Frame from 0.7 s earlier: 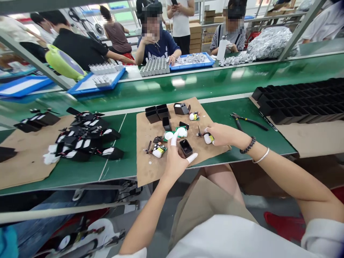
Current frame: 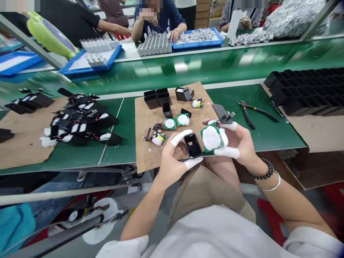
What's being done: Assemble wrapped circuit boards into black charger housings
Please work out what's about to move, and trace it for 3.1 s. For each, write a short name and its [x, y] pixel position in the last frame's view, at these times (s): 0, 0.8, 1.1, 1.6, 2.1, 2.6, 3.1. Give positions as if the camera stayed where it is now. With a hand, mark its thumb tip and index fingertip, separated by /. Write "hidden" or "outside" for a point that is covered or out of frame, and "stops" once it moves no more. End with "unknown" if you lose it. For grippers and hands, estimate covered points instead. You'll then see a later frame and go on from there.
black charger housing: [192, 146] [206, 161] [208, 163] [206, 160] [204, 160] [204, 162] [201, 159]
wrapped circuit board with plug cap: [212, 138] [226, 172] [229, 175] [224, 167] [222, 164] [219, 170] [215, 166]
left hand: [202, 156]/[192, 132] [217, 167]/[216, 139] [218, 169]/[219, 140] [219, 167]/[219, 138] [219, 169]/[221, 138] [220, 174]/[216, 139] [218, 172]/[212, 138]
right hand: [211, 152]/[211, 126] [222, 188]/[226, 161] [224, 183]/[231, 162] [217, 178]/[228, 159] [219, 181]/[225, 153] [216, 182]/[224, 157] [213, 174]/[216, 158]

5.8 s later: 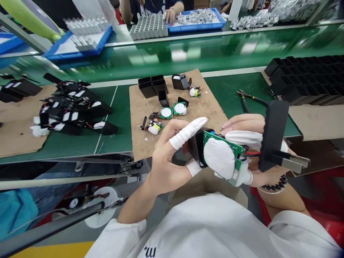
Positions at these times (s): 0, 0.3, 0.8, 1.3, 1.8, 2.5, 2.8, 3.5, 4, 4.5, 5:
black charger housing: [197, 148] [197, 149] [198, 148] [198, 147] [196, 148] [196, 134] [196, 153] [194, 127] [198, 132] stops
wrapped circuit board with plug cap: [222, 158] [220, 157] [216, 156] [214, 154] [212, 153] [200, 131] [194, 142] [196, 122] [200, 126] stops
left hand: [208, 155]/[210, 122] [205, 155]/[210, 123] [205, 154]/[209, 120] [208, 154]/[213, 121] [209, 155]/[212, 121] [206, 148]/[197, 121] [194, 168]/[199, 142] [195, 130]/[195, 118] [203, 135]/[196, 119] stops

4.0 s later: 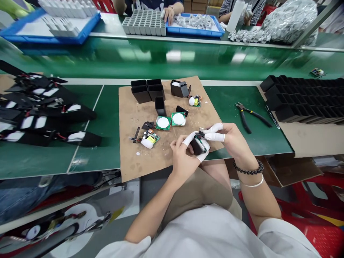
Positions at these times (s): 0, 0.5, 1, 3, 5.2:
black charger housing: [198, 147] [197, 145] [198, 146] [202, 153] hidden
wrapped circuit board with plug cap: [317, 72] [317, 72] [317, 72] [317, 72] [248, 67]
right hand: [202, 136]/[209, 138] [207, 140]/[199, 133] [209, 136]/[206, 137] [200, 152]/[204, 145] [242, 74]/[252, 68]

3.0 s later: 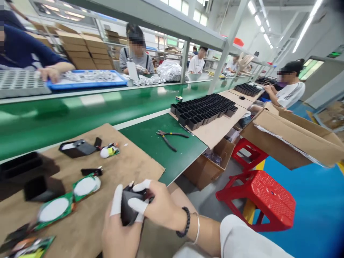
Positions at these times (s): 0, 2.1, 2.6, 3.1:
black charger housing: [17, 174] [17, 174] [17, 174] outside
wrapped circuit board with plug cap: [179, 99] [148, 104] [134, 111] [153, 160]
right hand: [117, 213]/[129, 195] [149, 110]/[155, 104] [142, 112]/[139, 112] [153, 148]/[150, 139]

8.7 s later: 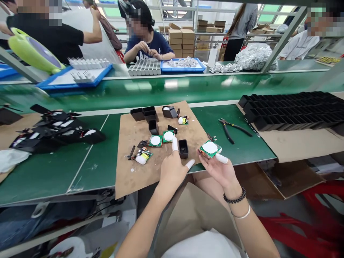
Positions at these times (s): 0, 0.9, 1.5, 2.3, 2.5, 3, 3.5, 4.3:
black charger housing: [183, 148] [190, 168] [189, 172] [187, 164] [186, 178] [185, 162] [185, 152] [188, 142]
wrapped circuit board with plug cap: [210, 148] [201, 171] [199, 175] [190, 160] [186, 172] [189, 158] [188, 148] [190, 140]
right hand: [212, 155]/[208, 147] [197, 184]/[200, 164] [196, 188]/[198, 166] [193, 174]/[197, 145] [197, 167]/[196, 151] [191, 156]/[194, 159] [190, 151]/[185, 149] [188, 148]/[184, 141]

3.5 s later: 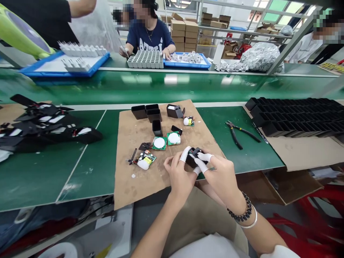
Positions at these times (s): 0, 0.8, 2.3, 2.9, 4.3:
black charger housing: [193, 159] [197, 149] [198, 152] [200, 152] [201, 142]
wrapped circuit board with plug cap: [196, 154] [199, 146] [198, 149] [200, 148] hidden
left hand: [191, 164]/[188, 148] [188, 165]/[183, 147] [193, 151]/[190, 145] [195, 154]/[190, 145] [188, 154]/[182, 140]
right hand: [200, 158]/[193, 156] [197, 154]/[192, 147] [204, 155]/[201, 148] [204, 158]/[206, 143] [208, 138]/[202, 139]

